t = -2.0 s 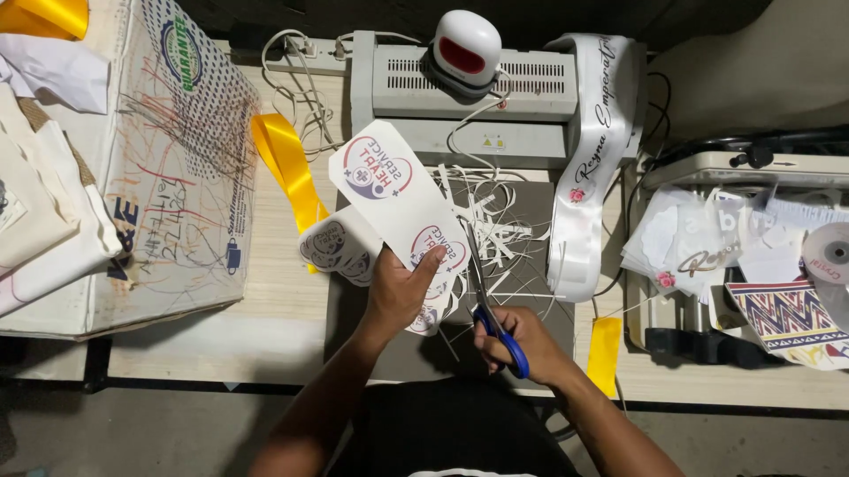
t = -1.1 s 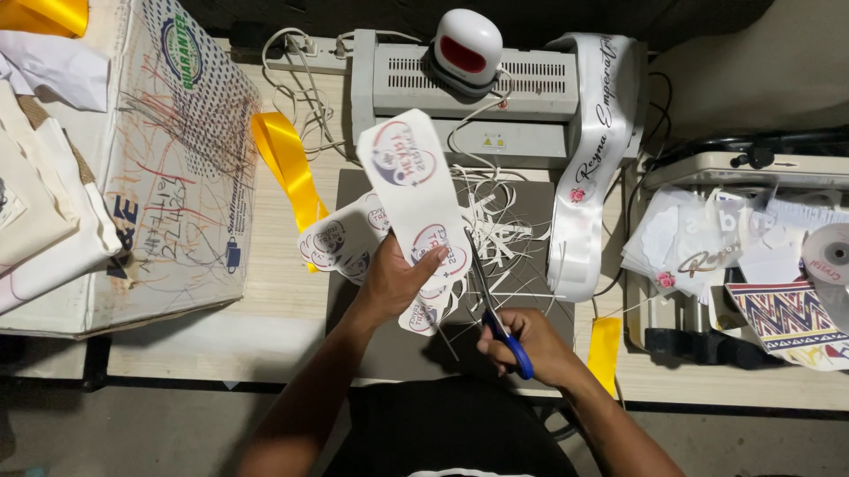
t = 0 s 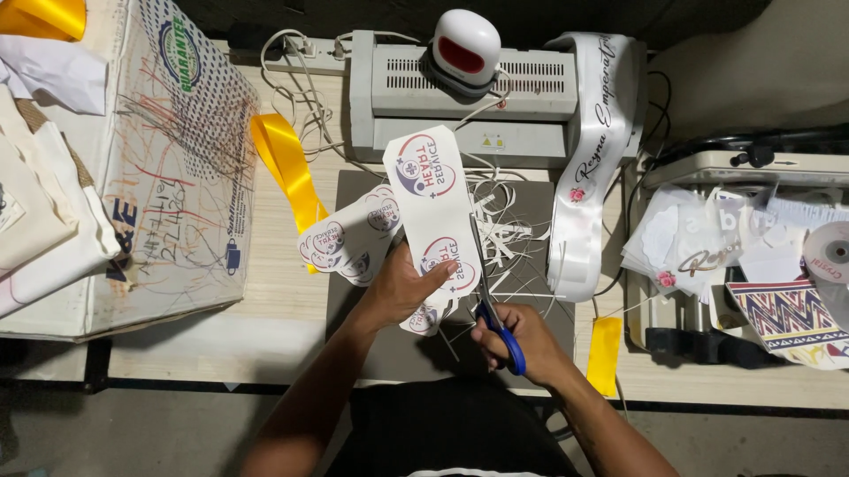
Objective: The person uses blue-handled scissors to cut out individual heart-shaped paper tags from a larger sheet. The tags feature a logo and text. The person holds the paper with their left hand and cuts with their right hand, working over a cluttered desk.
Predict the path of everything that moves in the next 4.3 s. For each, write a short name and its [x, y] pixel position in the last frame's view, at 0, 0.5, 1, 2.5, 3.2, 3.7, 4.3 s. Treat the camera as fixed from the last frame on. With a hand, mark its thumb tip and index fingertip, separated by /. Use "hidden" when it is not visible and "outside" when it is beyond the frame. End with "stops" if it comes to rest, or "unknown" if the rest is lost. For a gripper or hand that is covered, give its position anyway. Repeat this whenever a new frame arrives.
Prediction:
blue-handled scissors: [486, 301] [495, 303] [493, 307] [505, 313] [513, 294] [528, 294] [486, 308]
paper strip with two heart logos: [434, 212] [450, 231] [448, 237] [466, 274] [462, 284] [441, 285] [406, 263]
left hand: [454, 265]/[456, 245] [466, 282]/[464, 258] [440, 249]/[450, 219] [462, 267]/[457, 236] [462, 276]/[464, 238] [443, 278]/[455, 242] [483, 286]/[475, 274]
right hand: [474, 334]/[484, 339] [474, 327]/[480, 331] [473, 328]/[480, 334] [476, 329]/[472, 322] [496, 322]/[504, 329] [523, 329]/[537, 332] [469, 332]/[475, 335]

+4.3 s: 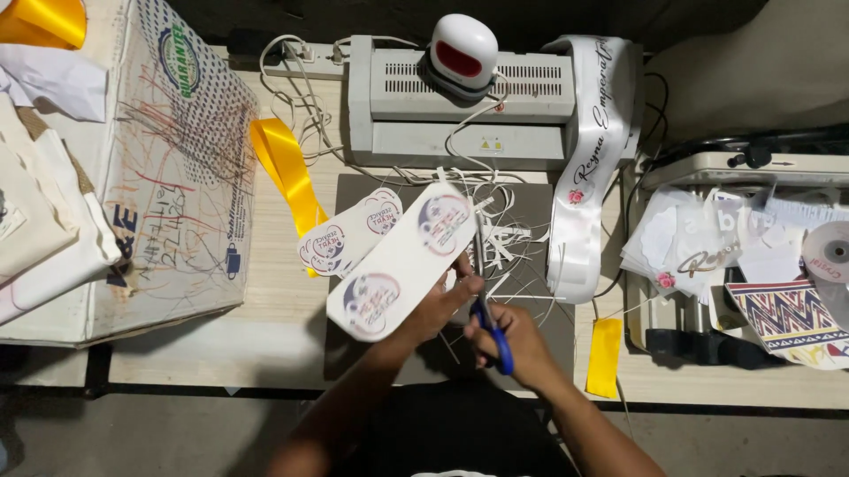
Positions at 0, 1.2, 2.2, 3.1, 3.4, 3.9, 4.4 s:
blue-handled scissors: [484, 307] [494, 299] [482, 309] [490, 302] [490, 301] [501, 303] [499, 302]
paper strip with two heart logos: [403, 262] [402, 264] [403, 235] [408, 238] [408, 241] [404, 223] [415, 203]
left hand: [480, 285]/[473, 273] [459, 258]/[460, 271] [458, 250]/[460, 237] [467, 259]/[459, 219] [470, 260]/[463, 220] [463, 262]/[462, 225] [454, 250]/[452, 236]
right hand: [467, 331]/[473, 334] [481, 328]/[488, 333] [464, 341]/[468, 344] [470, 334]/[473, 332] [470, 333]/[474, 334] [493, 338]/[501, 343] [491, 341]/[498, 341]

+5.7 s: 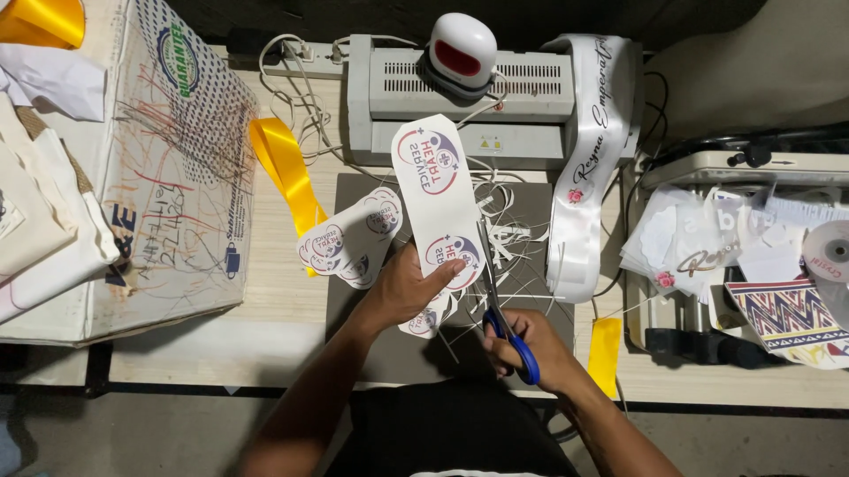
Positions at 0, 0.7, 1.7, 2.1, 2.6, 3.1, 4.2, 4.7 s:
blue-handled scissors: [495, 309] [496, 306] [509, 311] [515, 301] [526, 293] [526, 284] [492, 305] [498, 301]
paper strip with two heart logos: [439, 203] [456, 220] [469, 238] [479, 250] [489, 262] [481, 264] [438, 233] [439, 234]
left hand: [459, 263]/[455, 248] [468, 281]/[466, 266] [476, 298]/[478, 279] [481, 310]/[483, 289] [487, 321]/[490, 298] [474, 324]/[478, 302] [469, 271]/[466, 253] [435, 243]/[465, 244]
right hand: [486, 343]/[494, 347] [479, 339]/[487, 344] [481, 325]/[491, 334] [490, 315]/[487, 320] [501, 309]/[497, 312] [506, 313]/[520, 324] [470, 330]/[478, 338] [477, 328]/[480, 332]

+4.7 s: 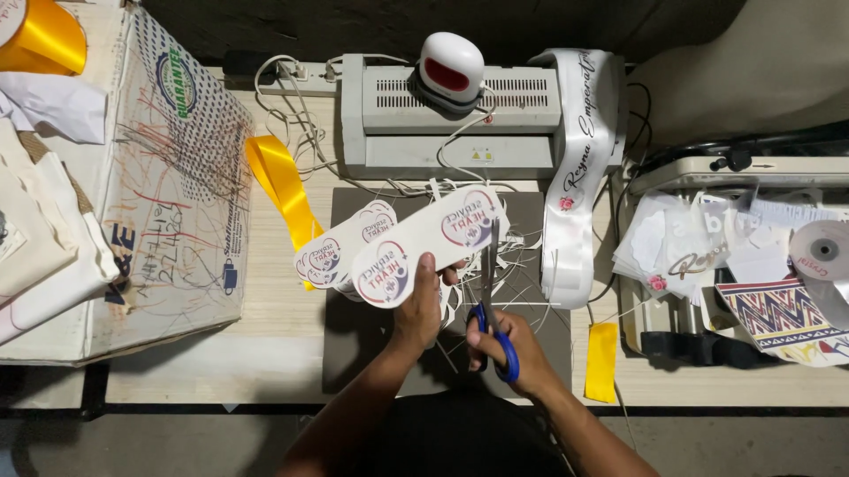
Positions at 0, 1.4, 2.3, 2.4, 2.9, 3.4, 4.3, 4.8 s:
blue-handled scissors: [488, 307] [508, 297] [511, 301] [511, 301] [512, 302] [515, 305] [536, 275] [537, 275]
paper strip with two heart logos: [427, 244] [427, 257] [423, 253] [423, 253] [424, 254] [418, 251] [458, 292] [462, 290]
left hand: [423, 253]/[453, 253] [432, 265]/[454, 270] [425, 261]/[442, 273] [424, 262]/[442, 269] [428, 264]/[439, 284] [418, 263]/[429, 278] [450, 302]/[458, 310] [410, 289]/[413, 281]
right hand: [468, 335]/[471, 339] [492, 326]/[499, 334] [497, 332]/[506, 339] [498, 332]/[507, 339] [502, 335]/[507, 340] [504, 336]/[517, 344] [507, 305]/[508, 300] [509, 300]/[513, 302]

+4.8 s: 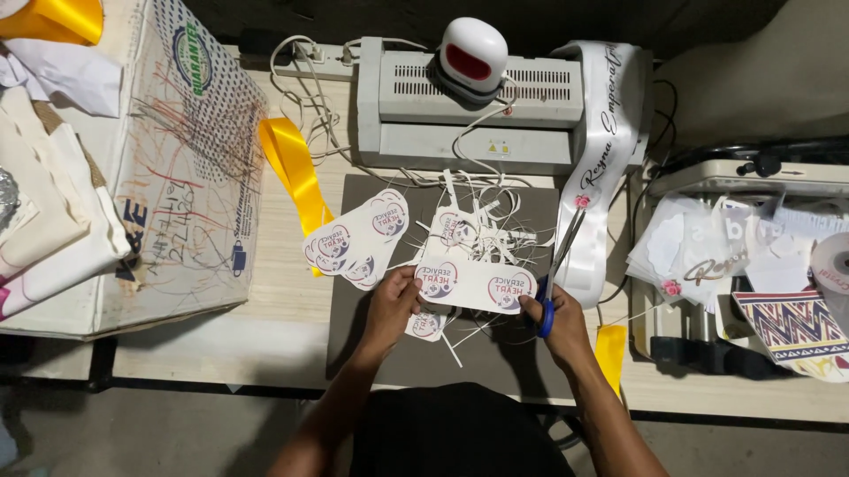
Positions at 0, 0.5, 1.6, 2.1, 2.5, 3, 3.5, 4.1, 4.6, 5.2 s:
blue-handled scissors: [552, 274] [547, 279] hidden [531, 272] [516, 283] stops
paper strip with two heart logos: [474, 285] [445, 264] [423, 239] [358, 230] [354, 245] stops
paper strip with two heart logos: [444, 246] [444, 246] [444, 246] [444, 246] [444, 246] [453, 280] [447, 294] [440, 286] [451, 292] [434, 310]
left hand: [421, 281]/[425, 273] [397, 271]/[403, 265] [374, 261]/[379, 256] [324, 257]/[328, 252] [406, 279]/[398, 267] [439, 282]/[417, 266] [440, 277]/[420, 269] [427, 267]/[420, 271] [424, 270]/[419, 267] [416, 276]/[417, 273]
right hand: [521, 298]/[525, 300] [523, 299]/[525, 295] outside/[548, 476] [510, 295]/[519, 284] [513, 314]/[532, 302] [518, 311]/[532, 299] [522, 301]/[537, 293] [515, 305]/[537, 296] stops

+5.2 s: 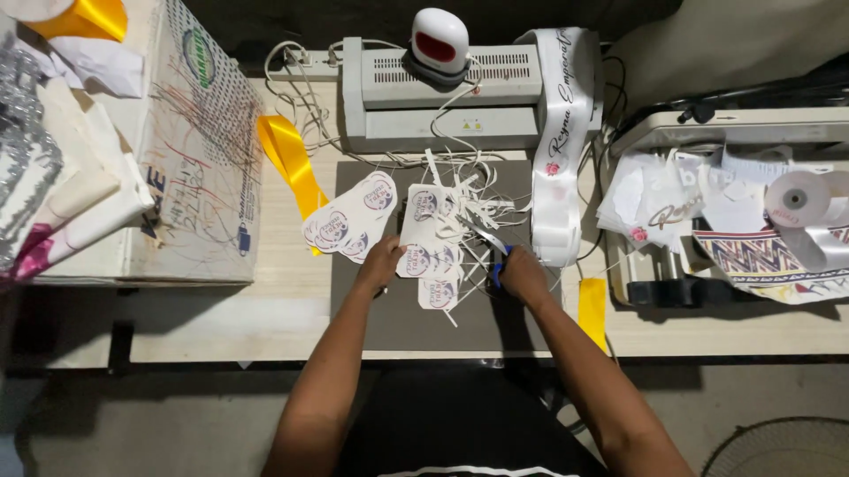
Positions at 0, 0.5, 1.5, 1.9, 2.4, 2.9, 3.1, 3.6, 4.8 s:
blue-handled scissors: [497, 248] [495, 246] [462, 224] [433, 263] [433, 262] [442, 264] stops
paper strip with two heart logos: [422, 232] [418, 234] [391, 227] [341, 205] [348, 211] [344, 197] [342, 191] [375, 177] [388, 174]
left hand: [405, 248]/[405, 247] [402, 249]/[398, 241] [427, 245]/[427, 234] [406, 217]/[402, 206] [412, 222]/[408, 209] [406, 222]/[403, 196] [403, 221]/[399, 185] [408, 214]/[395, 193] [416, 235]/[415, 225]
right hand: [494, 268]/[515, 256] [498, 270]/[513, 261] [432, 251]/[439, 245] [415, 297]/[418, 289] [414, 294]/[417, 289] [433, 298]/[437, 299] [435, 298]/[442, 301] [435, 295]/[441, 299] [424, 295]/[430, 296]

